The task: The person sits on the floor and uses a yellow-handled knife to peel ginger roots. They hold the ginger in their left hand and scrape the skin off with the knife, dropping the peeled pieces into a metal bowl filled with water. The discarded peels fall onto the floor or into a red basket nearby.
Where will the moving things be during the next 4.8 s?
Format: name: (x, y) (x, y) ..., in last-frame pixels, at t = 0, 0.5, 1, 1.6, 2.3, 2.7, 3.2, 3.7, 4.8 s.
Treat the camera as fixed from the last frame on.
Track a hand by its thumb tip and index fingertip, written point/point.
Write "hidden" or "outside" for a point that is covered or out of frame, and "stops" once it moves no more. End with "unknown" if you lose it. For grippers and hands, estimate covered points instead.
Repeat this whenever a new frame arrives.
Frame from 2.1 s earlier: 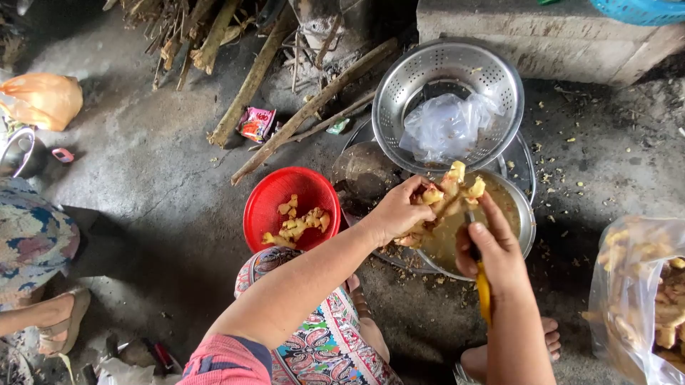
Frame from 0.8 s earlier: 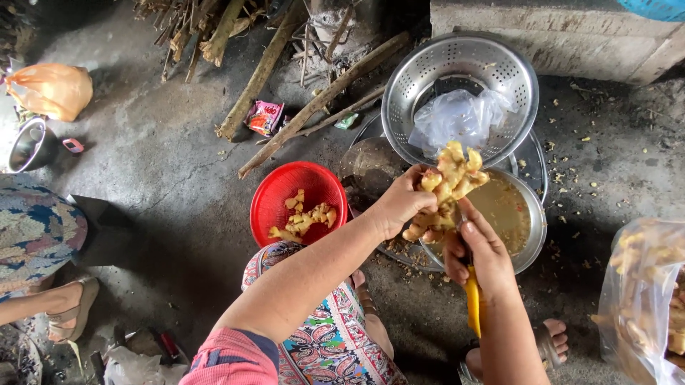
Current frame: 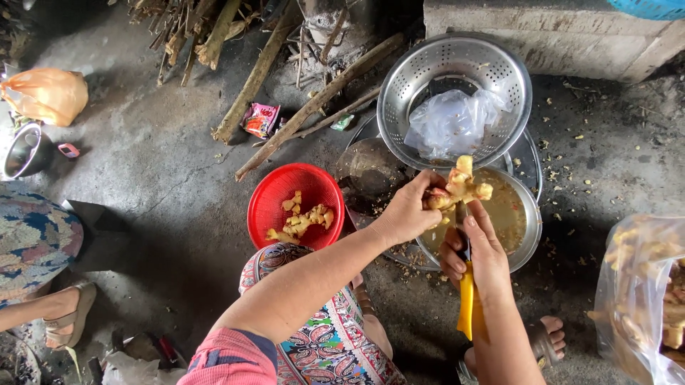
yellow-handled knife: (466, 269) (481, 266) (488, 265) (491, 266) (495, 265) (477, 268) (501, 263) (479, 265) (487, 267)
large branched ginger root: (455, 192) (447, 199) (441, 202) (434, 215) (435, 214) (440, 211) (436, 204) (434, 205) (433, 198)
left hand: (438, 216)/(446, 189) (439, 217)/(438, 192) (437, 217)/(438, 193) (444, 198)/(437, 195) (451, 191)/(442, 210) (462, 231)/(457, 211) (447, 221)/(451, 213) (442, 217)/(442, 214) (447, 203)/(448, 181)
right hand: (471, 221)/(474, 195) (485, 222)/(471, 204) (483, 219)/(472, 199) (493, 225)/(483, 192) (500, 223)/(480, 191) (474, 228)/(500, 187) (510, 222)/(502, 188) (477, 224)/(483, 190) (484, 225)/(479, 193)

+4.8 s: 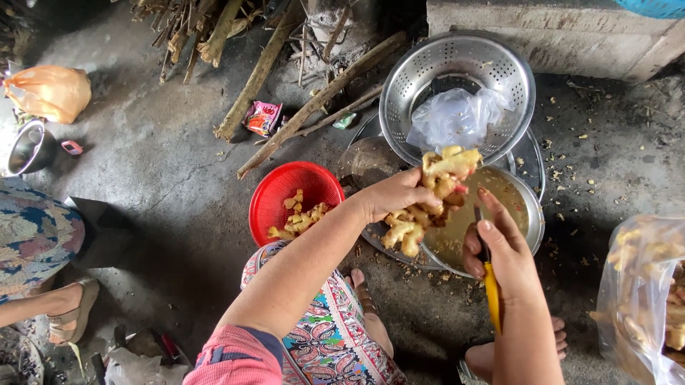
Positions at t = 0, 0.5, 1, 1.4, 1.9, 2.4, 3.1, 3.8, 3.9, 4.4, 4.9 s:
yellow-handled knife: (488, 267) (475, 268) (462, 275) (467, 274) (464, 272) (472, 264) (466, 271) (496, 255) (501, 249) (476, 253) (492, 260)
large branched ginger root: (435, 198) (436, 197) (438, 196) (439, 197) (436, 200) (435, 201) (437, 200) (431, 196) (432, 194) (429, 178) (432, 180)
left hand: (449, 202)/(450, 180) (435, 203)/(436, 181) (438, 212)/(436, 196) (434, 217)/(429, 201) (432, 211)/(429, 200) (435, 209)/(434, 200) (441, 215)/(433, 196) (439, 206)/(431, 190) (437, 202)/(430, 188) (445, 180)/(443, 168) (435, 191)/(438, 173)
right hand: (486, 225)/(481, 192) (469, 225)/(471, 193) (449, 229)/(472, 194) (462, 227)/(466, 196) (456, 230)/(462, 197) (473, 222)/(470, 196) (464, 222)/(463, 199) (494, 211)/(494, 196) (499, 212)/(504, 204) (458, 224)/(471, 219) (484, 217)/(489, 178)

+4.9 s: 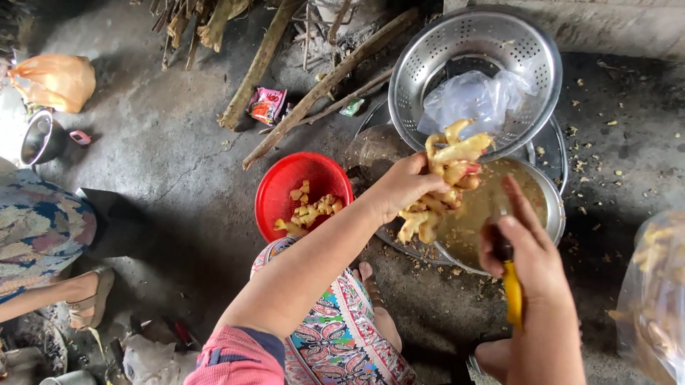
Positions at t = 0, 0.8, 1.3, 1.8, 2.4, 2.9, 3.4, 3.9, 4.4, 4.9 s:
yellow-handled knife: (510, 267) (482, 267) (481, 269) (487, 270) (484, 276) (492, 272) (496, 270) (510, 269) (497, 256) (513, 253)
large branched ginger root: (445, 180) (451, 191) (450, 190) (451, 190) (446, 185) (447, 186) (445, 194) (448, 195) (454, 189) (453, 181)
left hand: (448, 193)/(452, 171) (454, 196)/(453, 176) (454, 195)/(451, 170) (458, 193)/(452, 171) (449, 178)/(446, 169) (447, 179)/(446, 166) (455, 182)/(445, 184) (466, 196)/(456, 189) (465, 161)/(472, 184) (455, 208)/(461, 181)
right hand: (502, 222)/(509, 177) (482, 220)/(490, 184) (480, 222)/(489, 187) (487, 223)/(489, 188) (478, 227)/(482, 188) (484, 224)/(481, 191) (497, 223)/(490, 190) (510, 223)/(501, 189) (477, 218)/(488, 212) (514, 208)/(512, 191)

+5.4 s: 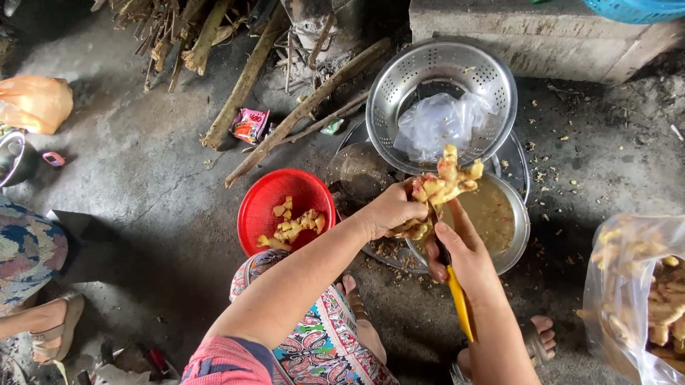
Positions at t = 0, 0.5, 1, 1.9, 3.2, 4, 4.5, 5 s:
yellow-handled knife: (451, 272) (471, 273) (468, 270) (472, 271) (467, 270) (461, 268) (475, 269) (482, 268)
left hand: (427, 217)/(434, 194) (428, 224)/(434, 206) (426, 226)/(428, 208) (435, 227)/(434, 213) (426, 223)/(426, 200) (417, 218)/(420, 201) (422, 202)/(423, 192) (423, 202)/(423, 190)
right hand: (440, 226)/(451, 196) (463, 225)/(456, 205) (463, 225)/(458, 209) (462, 226)/(477, 193) (469, 227)/(469, 202) (464, 224)/(469, 196) (476, 223)/(475, 197) (486, 224)/(481, 191)

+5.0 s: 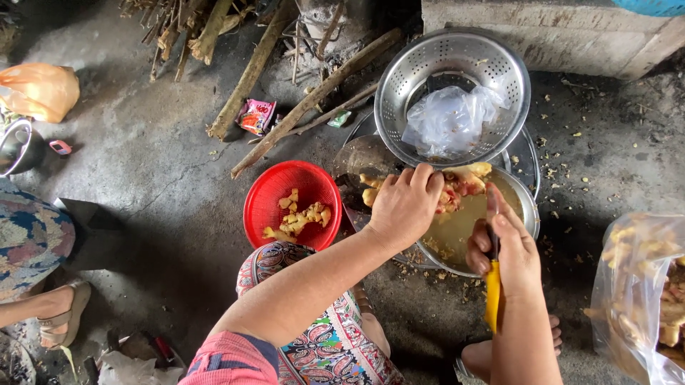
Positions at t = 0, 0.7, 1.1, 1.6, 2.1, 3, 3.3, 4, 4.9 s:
yellow-handled knife: (493, 263) (472, 276) (466, 270) (478, 270) (479, 263) (467, 266) (475, 264) (476, 266) (490, 266)
left hand: (433, 195)/(434, 182) (438, 214)/(442, 193) (446, 207)/(444, 181) (448, 217)/(444, 188) (451, 216)/(445, 189) (454, 222)/(452, 194) (460, 222)/(453, 195) (458, 224)/(455, 189) (436, 217)/(440, 199)
right hand: (499, 218)/(494, 184) (466, 229)/(474, 188) (460, 221)/(474, 190) (483, 219)/(478, 190) (488, 217)/(488, 189) (472, 221)/(474, 189) (485, 220)/(482, 195) (479, 219)/(486, 187) (485, 219)/(467, 201)

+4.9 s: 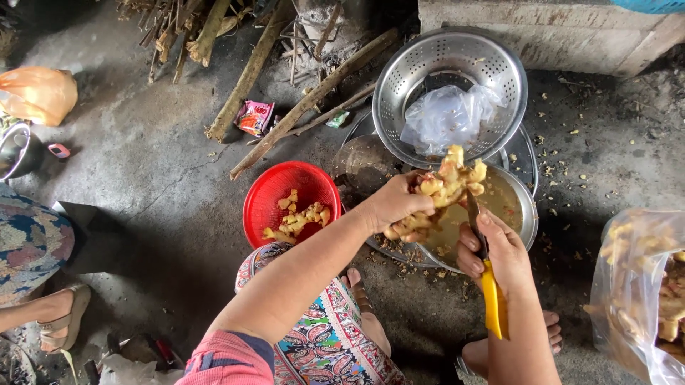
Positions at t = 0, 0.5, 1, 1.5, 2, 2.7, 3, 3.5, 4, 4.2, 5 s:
yellow-handled knife: (487, 265) (489, 263) (464, 261) (478, 260) (502, 280) (493, 284) (504, 283) (484, 271) (509, 266) (499, 268) (497, 271)
large branched ginger root: (440, 195) (439, 205) (426, 177) (420, 207) (479, 224) (463, 230) stops
left hand: (434, 216)/(437, 198) (438, 212)/(440, 196) (429, 199)/(413, 192) (436, 212)/(421, 208) (489, 224)/(476, 220) (440, 212)/(442, 213) (445, 220)/(439, 213) (464, 216)/(463, 204) (471, 215)/(477, 203) (474, 216)/(479, 202) (471, 198)/(482, 187)
right hand: (482, 218)/(464, 201) (491, 219)/(484, 201) (452, 218)/(449, 210) (468, 223)/(479, 223) (493, 242)/(490, 236) (485, 241)/(484, 240) (499, 238)/(499, 235) (484, 232)/(490, 210) (514, 226)/(504, 201) (502, 230)/(500, 198) (495, 232)/(494, 196)

